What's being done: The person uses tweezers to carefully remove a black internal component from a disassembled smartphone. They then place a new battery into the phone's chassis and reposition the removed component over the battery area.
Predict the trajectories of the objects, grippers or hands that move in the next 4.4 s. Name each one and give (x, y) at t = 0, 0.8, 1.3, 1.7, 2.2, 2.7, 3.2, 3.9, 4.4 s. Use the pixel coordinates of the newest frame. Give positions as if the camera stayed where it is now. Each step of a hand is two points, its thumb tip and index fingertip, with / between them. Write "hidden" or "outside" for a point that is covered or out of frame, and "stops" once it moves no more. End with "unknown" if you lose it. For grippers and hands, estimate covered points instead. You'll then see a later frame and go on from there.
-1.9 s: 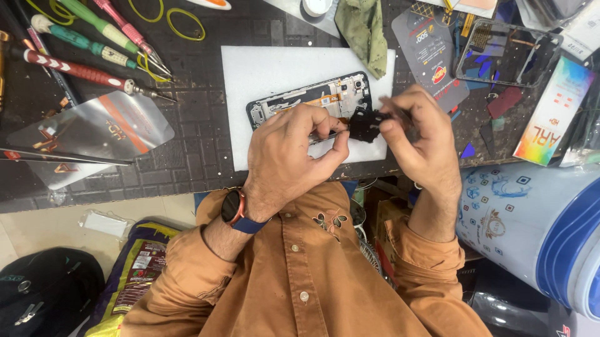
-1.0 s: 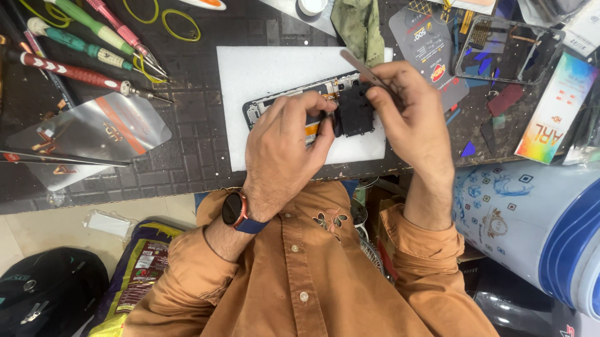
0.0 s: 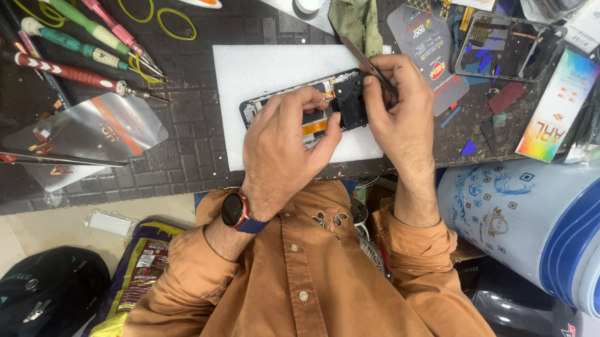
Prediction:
black plastic motherboard cover: (352, 101) (351, 103) (355, 112) (361, 117) (365, 113) (367, 116) (377, 115) (378, 129) (378, 127)
metal tweezers: (367, 66) (367, 66) (375, 73) (381, 75) (388, 71) (392, 73) (402, 81) (387, 108) (388, 108)
left hand: (334, 120)/(316, 98) (335, 119)/(319, 100) (343, 133)/(331, 110) (347, 147)/(342, 117) (355, 144)/(348, 113) (362, 139)/(351, 109) (365, 139)/(355, 116) (363, 151)/(349, 129) (362, 147)/(362, 126)
right hand: (369, 76)/(370, 69) (371, 78)/(374, 71) (375, 85)/(377, 78) (383, 88)/(385, 81) (389, 87)/(391, 80) (390, 89)/(393, 82) (383, 109)/(396, 88) (376, 160)/(381, 97) (374, 152)/(381, 99)

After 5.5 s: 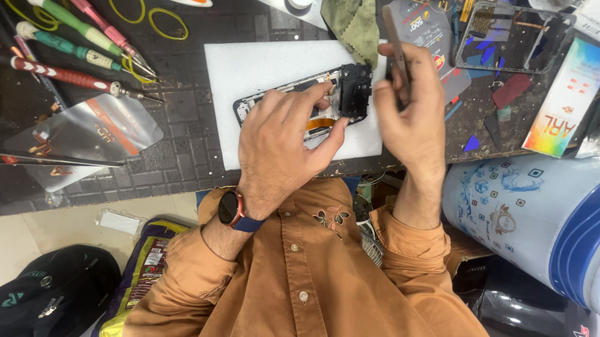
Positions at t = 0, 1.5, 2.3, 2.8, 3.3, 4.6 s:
black plastic motherboard cover: (354, 92) (344, 98) (341, 101) (336, 100) (331, 97) (336, 126)
metal tweezers: (397, 54) (373, 58) (371, 63) (369, 63) (365, 63) (363, 76)
left hand: (341, 120)/(325, 84) (309, 147)/(322, 96) (324, 124)/(322, 114) (327, 123)/(318, 101) (326, 125)/(314, 99) (303, 118)/(308, 109)
right hand: (381, 84)/(386, 56) (354, 81)/(364, 72) (350, 87)/(364, 76) (348, 84)/(366, 84) (349, 78)/(364, 87) (340, 95)/(356, 78)

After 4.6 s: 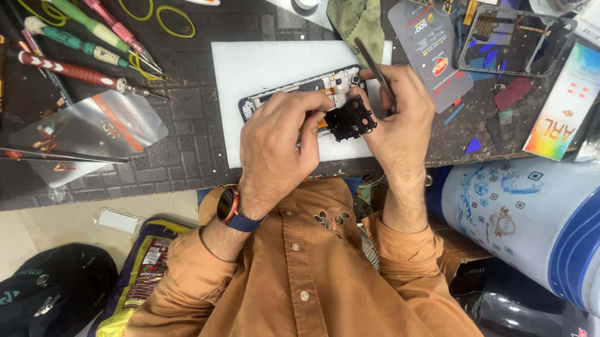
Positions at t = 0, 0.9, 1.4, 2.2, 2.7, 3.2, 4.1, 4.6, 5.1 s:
black plastic motherboard cover: (350, 119) (345, 107) (347, 96) (343, 94) (344, 88) (336, 86) (309, 58) (307, 52) (302, 56)
metal tweezers: (375, 71) (351, 70) (378, 107) (382, 74) (386, 60) (374, 63) (356, 53) (353, 50) (347, 56)
left hand: (317, 111)/(323, 102) (313, 103)/(314, 96) (318, 96)/(313, 88) (325, 113)/(315, 99) (329, 108)/(321, 96) (327, 110)/(321, 80) (302, 85)/(288, 57) (301, 81)/(287, 53) (296, 84)/(280, 55)
right hand: (352, 90)/(368, 73) (351, 77)/(358, 64) (352, 129)/(365, 122) (366, 86)/(374, 101) (360, 80)/(377, 87) (348, 77)/(362, 84) (332, 47)/(335, 43) (327, 41)/(330, 40) (323, 47)/(326, 43)

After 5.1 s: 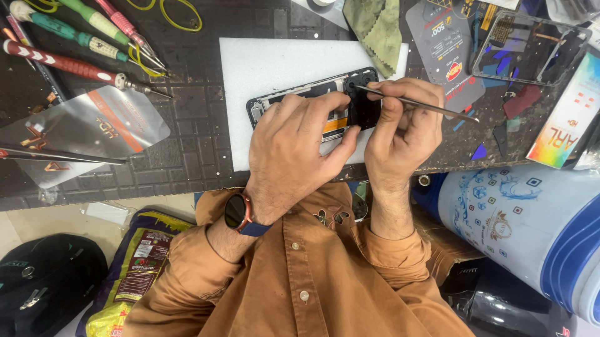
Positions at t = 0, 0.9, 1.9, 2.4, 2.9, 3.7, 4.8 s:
black plastic motherboard cover: (364, 99) (368, 99) (348, 103) (323, 86) (289, 72) (275, 79) (307, 80)
metal tweezers: (417, 104) (419, 111) (407, 113) (392, 73) (337, 67) (317, 78) (372, 83)
left hand: (354, 130)/(341, 99) (355, 128)/(346, 105) (336, 129)/(324, 115) (315, 118)/(298, 103) (282, 99)/(265, 83) (270, 107)/(251, 95) (302, 112)/(284, 95)
right hand: (390, 92)/(391, 86) (390, 93)/(392, 89) (382, 101)/(385, 93) (354, 64)/(360, 64) (308, 50)/(307, 55) (292, 62)/(287, 63) (356, 80)/(358, 72)

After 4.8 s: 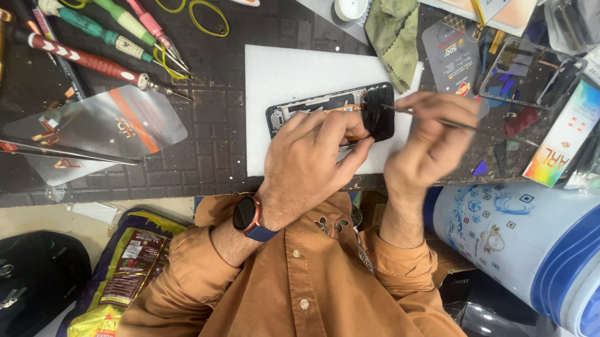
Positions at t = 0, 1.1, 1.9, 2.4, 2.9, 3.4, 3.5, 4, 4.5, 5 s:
black plastic motherboard cover: (378, 112) (443, 188) (469, 189) (485, 188) (482, 188) (482, 185) (484, 186) (483, 189) (480, 184) (481, 183)
metal tweezers: (445, 122) (462, 184) (492, 193) (508, 195) stops
left hand: (366, 141)/(356, 126) (448, 240)/(432, 217) (450, 177)/(440, 167) (462, 172)/(453, 163) (467, 167)/(457, 158) (462, 181)/(463, 172) stops
right hand: (432, 118)/(428, 109) (434, 223)/(449, 156) (451, 225)/(472, 160) (464, 224)/(490, 160) (461, 221)/(489, 161) (461, 218)/(493, 158) (462, 219)/(495, 157) (463, 220)/(494, 159) (459, 216)/(492, 156) (460, 215)/(492, 155)

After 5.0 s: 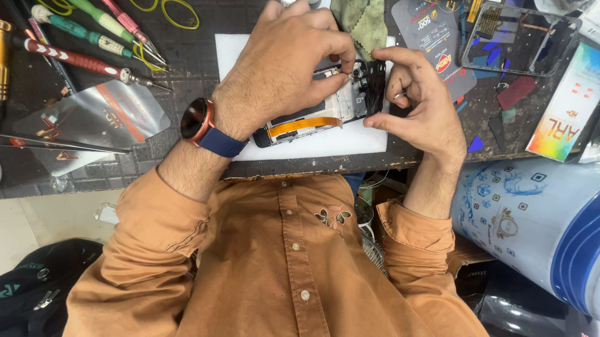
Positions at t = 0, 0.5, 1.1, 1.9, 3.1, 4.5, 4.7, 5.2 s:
black plastic motherboard cover: (374, 87) (377, 89) (372, 98) (338, 79) (324, 74) stops
metal tweezers: (399, 94) (403, 96) (398, 103) (348, 73) (398, 45) (370, 66) (373, 65) (369, 68)
left hand: (343, 77)/(342, 69) (348, 71)/(342, 67) (347, 69)/(343, 55) (307, 83)/(297, 55) (309, 77)/(298, 80) unknown
right hand: (362, 126)/(378, 54) (364, 127)/(382, 59) (360, 134)/(374, 67) (332, 116)/(333, 45) (380, 48)/(378, 45) (338, 55)/(342, 57) stops

